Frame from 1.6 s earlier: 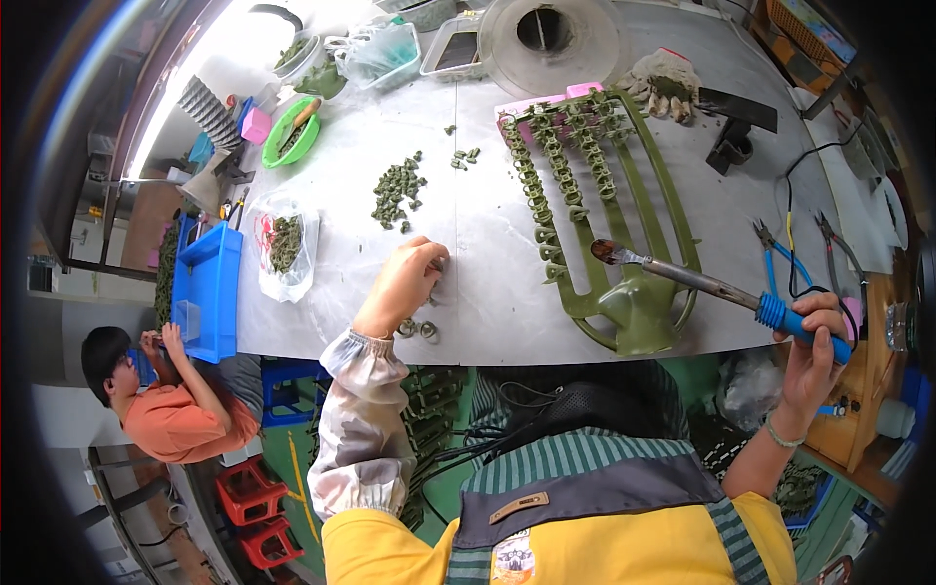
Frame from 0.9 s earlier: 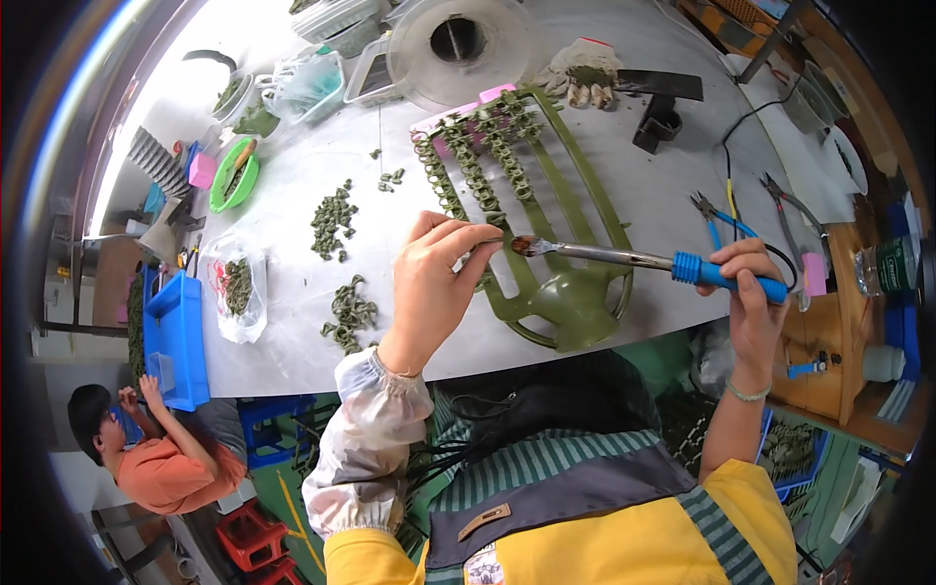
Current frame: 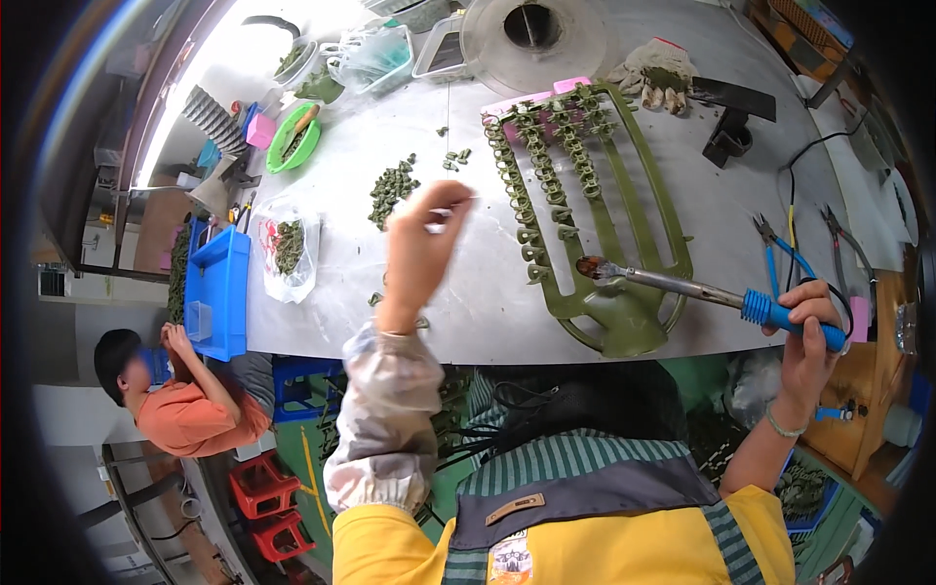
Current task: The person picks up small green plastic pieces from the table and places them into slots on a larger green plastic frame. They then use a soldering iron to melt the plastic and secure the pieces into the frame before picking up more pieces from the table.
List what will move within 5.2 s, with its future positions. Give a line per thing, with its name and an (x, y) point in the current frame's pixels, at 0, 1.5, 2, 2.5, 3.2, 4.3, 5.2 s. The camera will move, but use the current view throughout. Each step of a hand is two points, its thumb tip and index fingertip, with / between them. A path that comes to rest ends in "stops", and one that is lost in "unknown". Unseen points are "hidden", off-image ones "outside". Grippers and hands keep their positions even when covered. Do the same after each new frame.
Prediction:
blue-handled soldering iron: (712, 294) (715, 297) (720, 299) (713, 290) (717, 291) (723, 298) (728, 284)
small green plastic ring: hidden (413, 248) (426, 246) (545, 249) (569, 254) stops
small green plastic ring: hidden hidden hidden hidden hidden (525, 268) (569, 265)
left hand: (470, 207)/(467, 192) (412, 250)/(414, 236) (421, 243)/(424, 233) (560, 253)/(566, 240) (568, 253)/(574, 237) (516, 277)/(526, 262) (567, 272)/(577, 257)
right hand: (807, 320)/(792, 318) (812, 327)/(797, 322) (816, 327)/(800, 322) (794, 311)/(780, 307) (798, 306)/(785, 307) (810, 316)/(797, 313) (804, 287)/(790, 287)

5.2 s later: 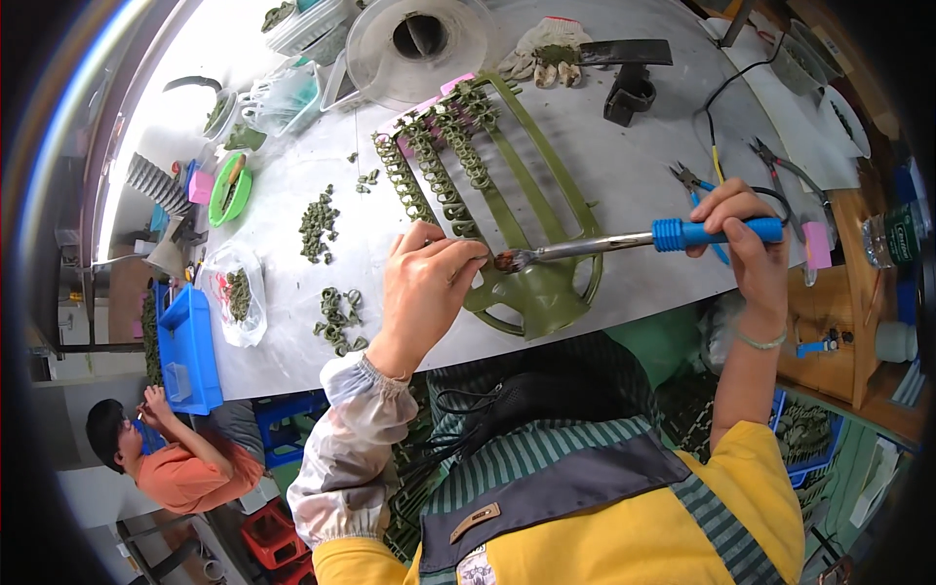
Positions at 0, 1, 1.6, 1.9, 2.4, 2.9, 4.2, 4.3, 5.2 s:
blue-handled soldering iron: (638, 240) (687, 221) (683, 239) (661, 236) (635, 220) (646, 224) (668, 248) (668, 248) (639, 230)
small green plastic ring: hidden (356, 296) (358, 283) (367, 259) (479, 199) (481, 202) stops
small green plastic ring: hidden hidden hidden hidden hidden hidden (348, 277) (343, 269) (481, 218)
left hand: (477, 266)/(483, 249) (354, 303)/(350, 291) (362, 281)/(352, 280) (363, 259)/(359, 255) (486, 202)/(489, 191) (488, 207)/(490, 191) (341, 269)/(329, 277) (352, 265)/(340, 267) (495, 220)/(495, 206)
right hand: (726, 223)/(712, 227) (800, 247)/(780, 251) (801, 262)/(781, 265) (769, 250)/(751, 253) (723, 220)/(705, 226) (738, 223)/(725, 231) (775, 249)/(765, 260) (776, 250)/(765, 258) (730, 225)/(712, 233)

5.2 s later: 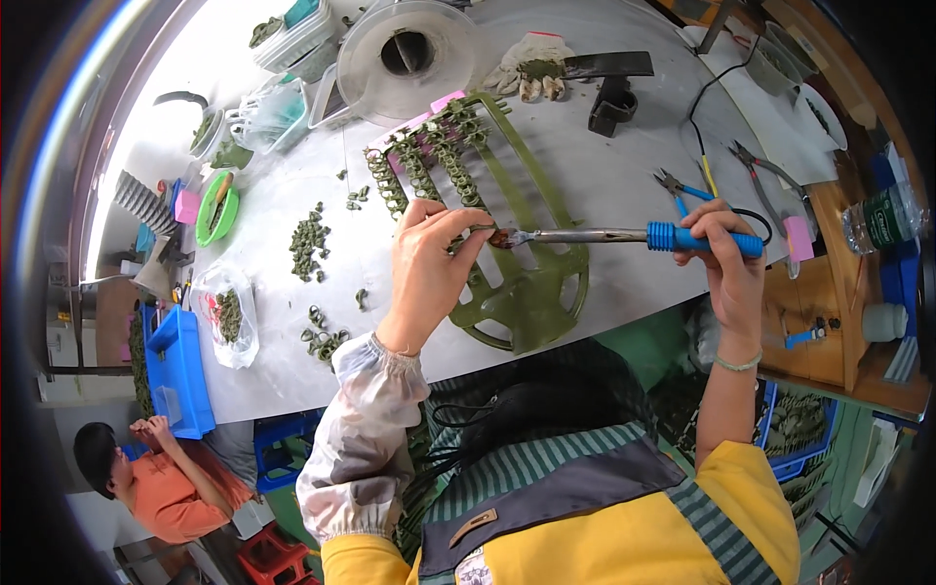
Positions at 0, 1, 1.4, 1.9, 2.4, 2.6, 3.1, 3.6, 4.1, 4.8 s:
blue-handled soldering iron: (627, 235) (647, 260) (650, 257) (637, 243) (643, 243) (657, 255) (663, 253) (659, 244) (638, 236) (679, 242)
small green plastic ring: hidden (363, 296) (353, 273) (482, 247) (500, 249) stops
small green plastic ring: hidden hidden hidden hidden hidden hidden (310, 317) (394, 274) (491, 260) (501, 263)
left hand: (487, 233)/(487, 219) (371, 312)/(368, 288) (354, 281)/(356, 270) (490, 251)/(492, 234) (498, 250)/(499, 232) (394, 226)/(393, 215) (308, 310)/(300, 305) (394, 282)/(393, 271) (497, 265)/(503, 247) (390, 218)/(386, 212)
right hand: (713, 225)/(697, 233) (749, 246)/(735, 257) (749, 245)/(732, 254) (722, 230)/(706, 238) (733, 226)/(723, 239) (754, 235)/(742, 248) (758, 240)/(745, 251) (750, 227)/(736, 237) (717, 210)/(700, 222) (772, 221)/(759, 232)

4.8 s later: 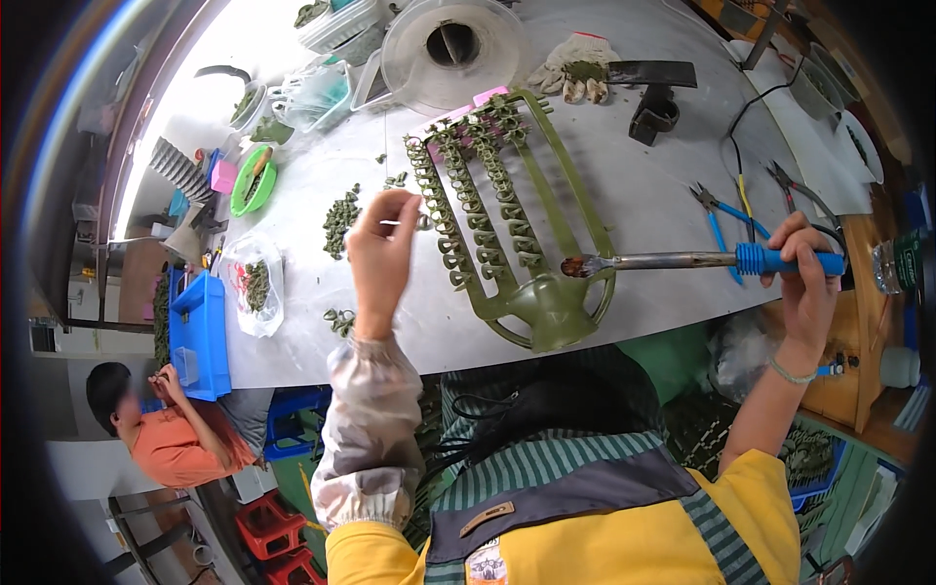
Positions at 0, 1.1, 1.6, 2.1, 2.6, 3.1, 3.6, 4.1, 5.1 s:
blue-handled soldering iron: (706, 259) (717, 225) (726, 216) (730, 216) (736, 208) (737, 209) (739, 211) (737, 207) (663, 182)
small green plastic ring: hidden hidden hidden hidden hidden hidden hidden (329, 262) (497, 149)
handful of green plastic rings: hidden hidden (261, 287) (259, 290) (246, 292) (302, 288) stops
left hand: (422, 207)/(419, 201) (317, 250)/(310, 243) (265, 280)/(254, 283) (271, 289)/(264, 283) (245, 294)/(243, 286) (300, 287)/(291, 271) (373, 210)/(362, 189) (335, 270)/(332, 253) (501, 151)/(500, 142)
right hand: (800, 246)/(787, 257) (819, 244)/(810, 250) (833, 236)/(817, 240) (837, 241)/(819, 238) (839, 238)/(822, 229) (840, 241)/(824, 231) (841, 242)/(824, 235) (838, 237)/(824, 228) (747, 186)/(731, 190)

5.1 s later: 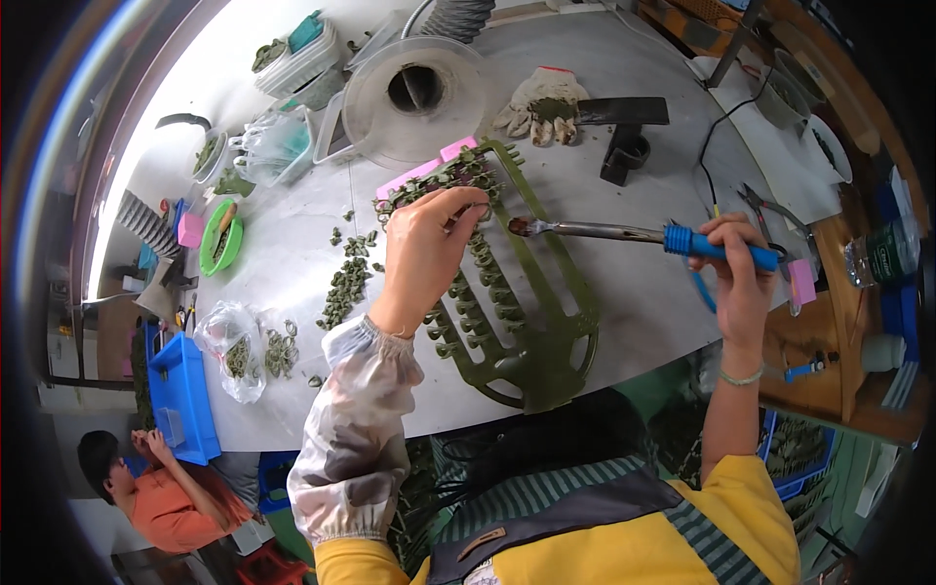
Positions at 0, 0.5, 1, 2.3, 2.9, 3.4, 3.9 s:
blue-handled soldering iron: (646, 235) (627, 222) (657, 244) (639, 233) (664, 254) (671, 260) (672, 262)
small green plastic ring: (477, 209) (503, 206) hidden hidden hidden hidden hidden
small green plastic ring: hidden hidden hidden hidden hidden (287, 322) (334, 275)
left hand: (482, 211)/(480, 201) (501, 206)/(503, 194) (377, 206)/(376, 198) (510, 219)/(511, 206) (351, 228)/(344, 220) (297, 340)/(295, 326) (332, 287)/(329, 270)
right hand: (730, 234)/(714, 238) (700, 223)/(685, 224) (748, 239)/(737, 247) (711, 230)/(695, 233) (757, 248)/(747, 257) (768, 254)/(756, 264) (762, 258)/(746, 266)

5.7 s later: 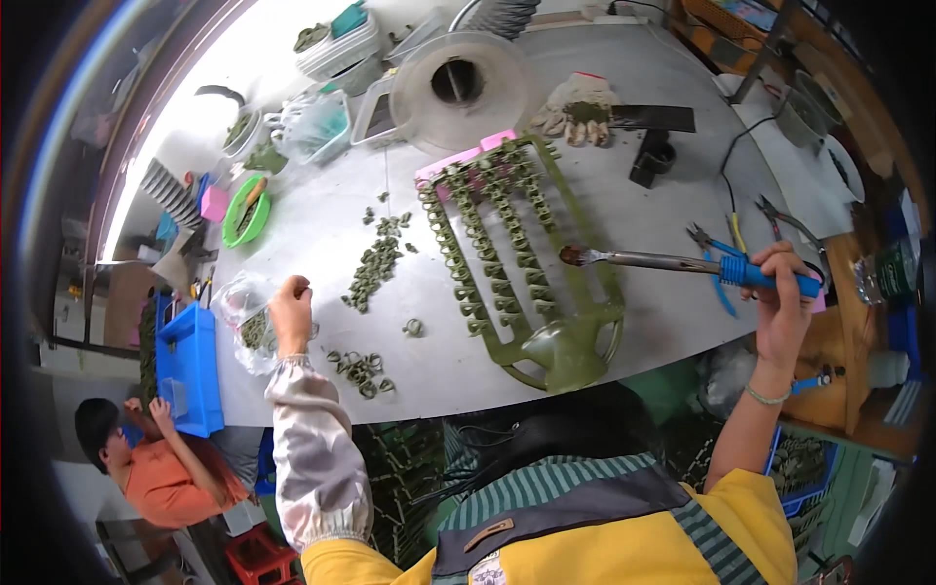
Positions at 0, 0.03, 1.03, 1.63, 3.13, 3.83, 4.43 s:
blue-handled soldering iron: (693, 265) (696, 265) (681, 251) (708, 272) (659, 161) (697, 200) (701, 201)
small green plastic ring: (306, 287) (309, 279) (547, 234) hidden hidden hidden hidden
small green plastic ring: hidden hidden hidden (306, 314) (534, 136) hidden hidden
handful of green plastic rings: (300, 323) (300, 323) (300, 323) (300, 323) (300, 323) (300, 318) (322, 281)
left hand: (307, 289)/(306, 280) (312, 282)/(309, 273) (543, 235)/(547, 222) (318, 318)/(308, 321) (542, 138)/(544, 132) (311, 333)/(305, 320) (321, 277)/(312, 265)
right hand: (782, 263)/(769, 272) (781, 263)/(768, 271) (756, 250)/(743, 251) (797, 271)/(786, 281) (722, 165)/(707, 170) (781, 211)/(769, 216) (795, 217)/(781, 218)

